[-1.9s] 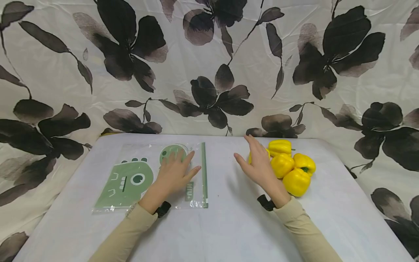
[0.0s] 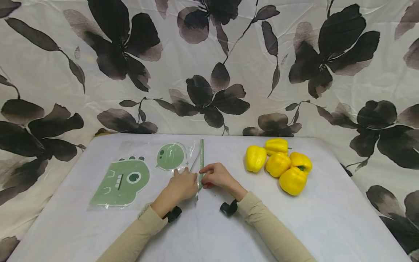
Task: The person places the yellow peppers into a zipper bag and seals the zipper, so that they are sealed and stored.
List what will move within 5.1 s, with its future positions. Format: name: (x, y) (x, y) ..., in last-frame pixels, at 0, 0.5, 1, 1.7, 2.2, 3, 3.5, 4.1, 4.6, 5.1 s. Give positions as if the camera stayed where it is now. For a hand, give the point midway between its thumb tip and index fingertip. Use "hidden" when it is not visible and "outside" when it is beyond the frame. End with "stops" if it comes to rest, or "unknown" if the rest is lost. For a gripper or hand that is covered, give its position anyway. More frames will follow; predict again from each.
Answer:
yellow bell pepper: (255, 159) (255, 159) (255, 159) (255, 159) (254, 160) (244, 166) (241, 162) (222, 146) (202, 158) (199, 153)
left hand: (189, 178) (189, 187) (189, 187) (189, 185) (189, 185) (189, 185) (189, 186) (188, 186) (188, 179) (190, 178)
right hand: (195, 177) (196, 176) (200, 171) (254, 148) (250, 156) (239, 165) (236, 161) (218, 146) (199, 157) (196, 152)

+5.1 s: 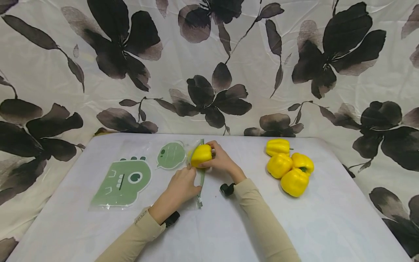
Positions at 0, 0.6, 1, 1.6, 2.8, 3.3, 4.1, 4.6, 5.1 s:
yellow bell pepper: (200, 155) (196, 153) (194, 153) (194, 153) (190, 151) stops
left hand: (191, 181) (194, 182) (193, 190) (190, 186) (190, 193) (192, 187) (191, 188) (191, 186) (192, 185)
right hand: (197, 154) (193, 151) (191, 151) (192, 152) (190, 151) (190, 151) (192, 152) (232, 140) (289, 167)

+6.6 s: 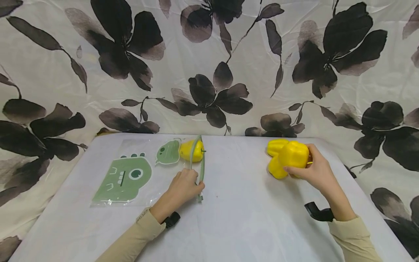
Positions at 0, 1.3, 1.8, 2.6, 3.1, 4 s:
yellow bell pepper: (294, 156) (207, 161) (202, 163) (195, 163) (189, 164) (189, 164)
right hand: (284, 157) (201, 163) (197, 165) (194, 162) (193, 163) (246, 141)

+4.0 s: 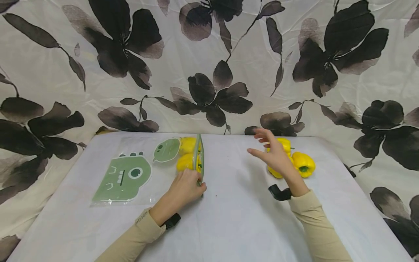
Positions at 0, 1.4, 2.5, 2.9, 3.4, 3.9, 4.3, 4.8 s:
yellow bell pepper: (278, 167) (270, 161) (259, 148) (243, 144) (229, 142) (214, 151) (212, 161) (208, 160)
right hand: (245, 140) (260, 157) (251, 149) (236, 144) (223, 142) (208, 150) (206, 160) (204, 161)

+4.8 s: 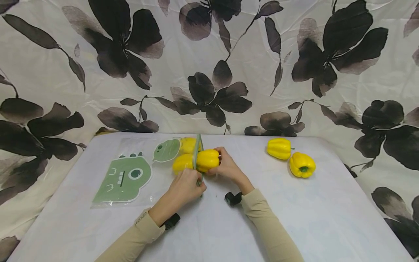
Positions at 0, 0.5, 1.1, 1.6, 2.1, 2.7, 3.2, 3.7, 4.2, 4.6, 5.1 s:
yellow bell pepper: (208, 160) (204, 162) (198, 162) (195, 163) (190, 163) (184, 163) stops
yellow bell pepper: (302, 165) (302, 165) (302, 165) (302, 165) (302, 165) (302, 165) (302, 165) (302, 165) (301, 165) (303, 163) (286, 140)
right hand: (204, 161) (200, 163) (199, 162) (198, 162) (197, 162) (196, 166) (231, 151) (297, 151) (296, 162) (298, 158) (280, 135)

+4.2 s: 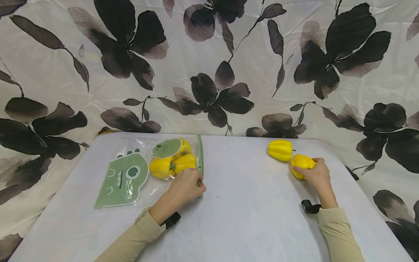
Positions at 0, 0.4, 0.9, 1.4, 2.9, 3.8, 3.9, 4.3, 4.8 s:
yellow bell pepper: (303, 167) (304, 164) (288, 142) (238, 138) (195, 149) (193, 148) (192, 148) (190, 147) (189, 147)
right hand: (298, 163) (300, 159) (282, 137) (234, 136) (194, 148) (193, 148) (193, 147) (190, 147) (206, 143)

